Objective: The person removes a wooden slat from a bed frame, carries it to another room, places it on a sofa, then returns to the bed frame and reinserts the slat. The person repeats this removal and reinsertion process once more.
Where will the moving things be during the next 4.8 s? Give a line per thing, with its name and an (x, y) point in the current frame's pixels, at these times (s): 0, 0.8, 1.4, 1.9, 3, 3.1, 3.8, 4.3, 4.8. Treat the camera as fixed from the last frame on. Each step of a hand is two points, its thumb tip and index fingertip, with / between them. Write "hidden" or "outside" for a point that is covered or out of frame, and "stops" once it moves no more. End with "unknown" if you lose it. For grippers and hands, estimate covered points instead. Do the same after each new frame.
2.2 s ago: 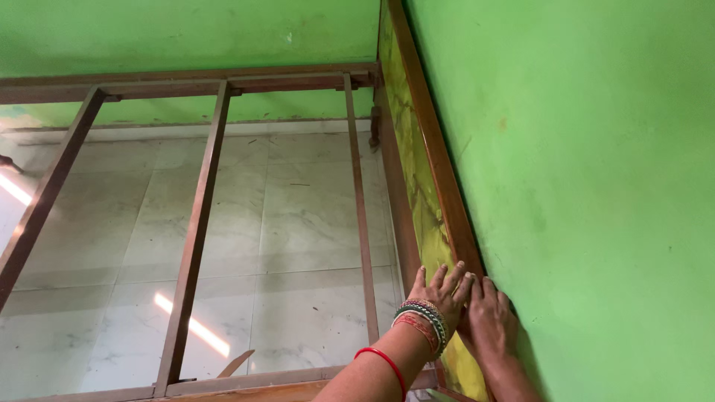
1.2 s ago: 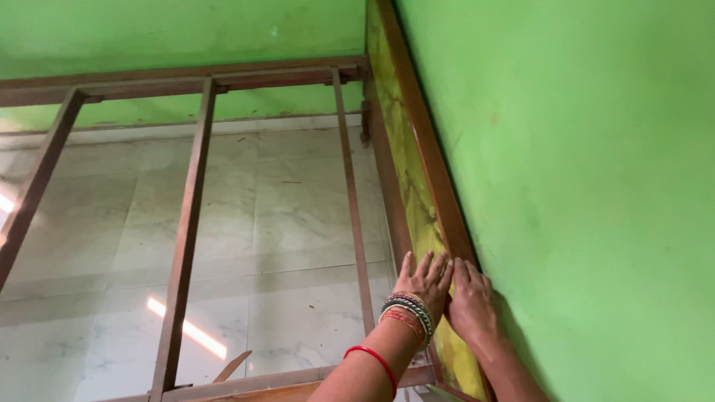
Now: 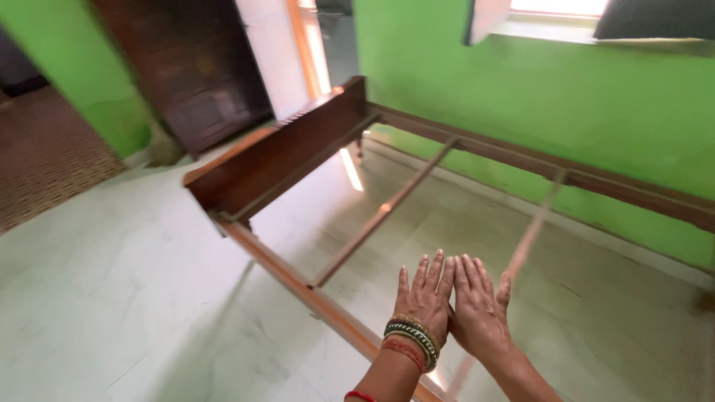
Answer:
left hand: (442, 309)/(449, 260) (314, 247)/(312, 211) (236, 233)/(238, 201) (213, 225)/(220, 198) (216, 200)/(214, 185) (215, 201)/(215, 190) (226, 192)/(223, 177) (220, 196)/(216, 181) (212, 196)/(208, 186)
right hand: (445, 305)/(457, 259) (318, 244)/(322, 211) (244, 229)/(257, 201) (225, 207)/(235, 190) (200, 178)/(218, 174) (205, 177)/(227, 174) (229, 172)/(239, 167) (224, 175)/(233, 169) (215, 180)/(220, 176)

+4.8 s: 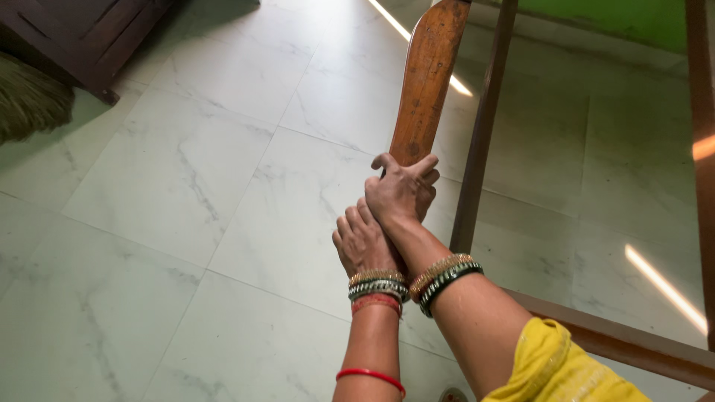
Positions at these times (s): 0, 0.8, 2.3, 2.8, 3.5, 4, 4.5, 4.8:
left hand: (390, 225)/(363, 203) (401, 252)/(370, 202) outside unknown
right hand: (382, 188)/(381, 172) (401, 209)/(418, 168) outside outside unknown

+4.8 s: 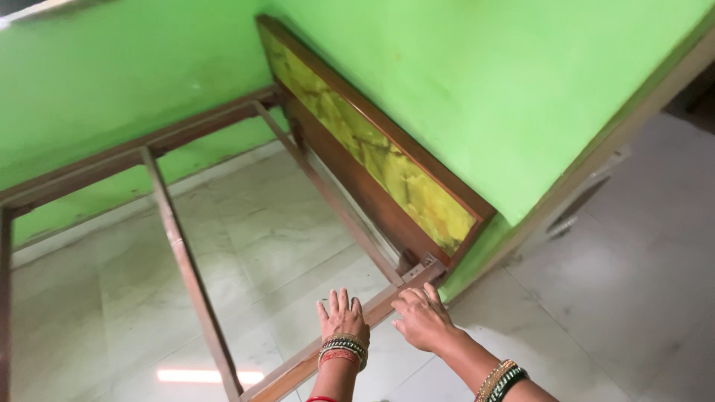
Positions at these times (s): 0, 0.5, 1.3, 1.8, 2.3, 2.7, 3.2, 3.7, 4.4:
left hand: (359, 328)/(350, 299) (378, 313)/(362, 294) (382, 278)/(369, 261) (377, 263)/(366, 249) (376, 269)/(364, 257) (391, 305)/(361, 275) (361, 261)/(345, 236) (360, 235)/(336, 213) (326, 213)/(316, 224)
right hand: (393, 324)/(395, 306) (421, 286)/(421, 277) (416, 262)/(401, 245) (412, 255)/(398, 230) (415, 257)/(397, 239) (409, 266)/(395, 234) (382, 226)/(372, 189) (361, 205)/(359, 174) (348, 210)/(350, 225)

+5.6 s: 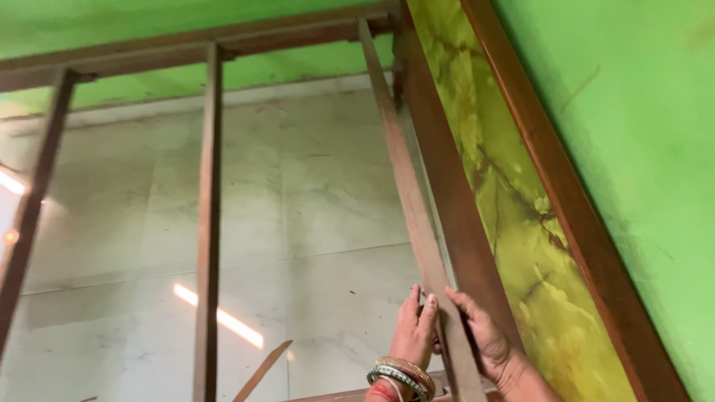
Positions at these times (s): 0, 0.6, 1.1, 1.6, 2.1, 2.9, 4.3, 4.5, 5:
wooden slat: (411, 201) (436, 160) (468, 328) (480, 252) (447, 303) (443, 324) (437, 331) (440, 335) (421, 331)
left hand: (431, 303)/(413, 289) outside/(470, 296) outside/(545, 401) outside/(568, 351) unknown
right hand: (453, 291)/(428, 306) (474, 229)/(447, 249) (487, 364)/(428, 349) (508, 335)/(478, 311) (477, 354)/(513, 254) (435, 371)/(505, 232) (422, 325)/(468, 252) (426, 353)/(476, 262) (396, 339)/(437, 251)

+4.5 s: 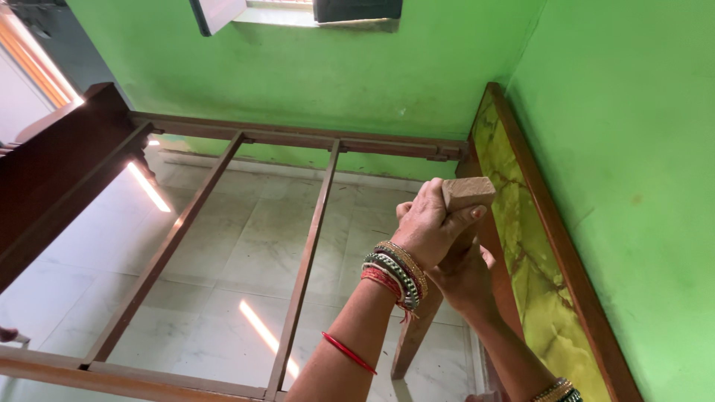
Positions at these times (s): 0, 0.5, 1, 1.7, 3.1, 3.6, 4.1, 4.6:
wooden slat: (430, 293) (423, 294) (415, 305) (399, 306) outside outside outside outside
left hand: (477, 213)/(446, 191) (437, 247)/(411, 212) (405, 296)/(399, 279) (396, 305)/(392, 286) outside outside outside outside
right hand: (419, 262)/(444, 237) (409, 261)/(432, 235) (400, 276)/(423, 246) (400, 322)/(402, 302) outside/(1, 134) outside outside outside

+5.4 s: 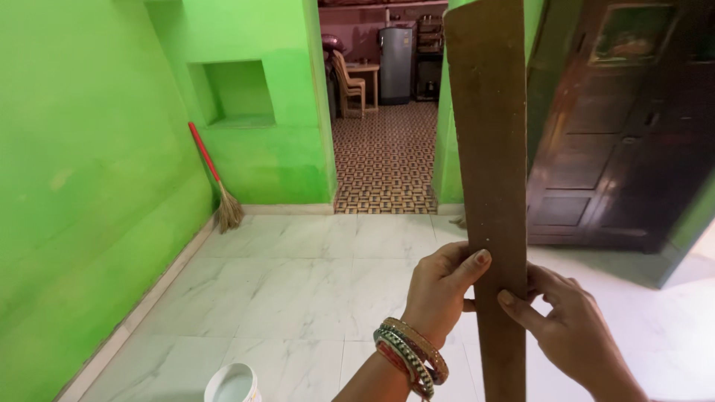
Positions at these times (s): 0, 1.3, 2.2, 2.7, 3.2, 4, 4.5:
wooden slat: (499, 274) (434, 138) (410, 97) (404, 83) (393, 77) (379, 64) (367, 56)
left hand: (483, 251)/(491, 250) (424, 127)/(427, 130) (402, 84)/(404, 88) (399, 73)/(400, 75) (387, 70)/(387, 70) (376, 56)/(375, 58) (364, 50)/(363, 52)
right hand: (500, 292)/(506, 272) (436, 155)/(443, 149) (412, 111)/(414, 110) (406, 96)/(407, 95) (395, 91)/(397, 88) (380, 75)/(380, 71) (368, 66)/(368, 63)

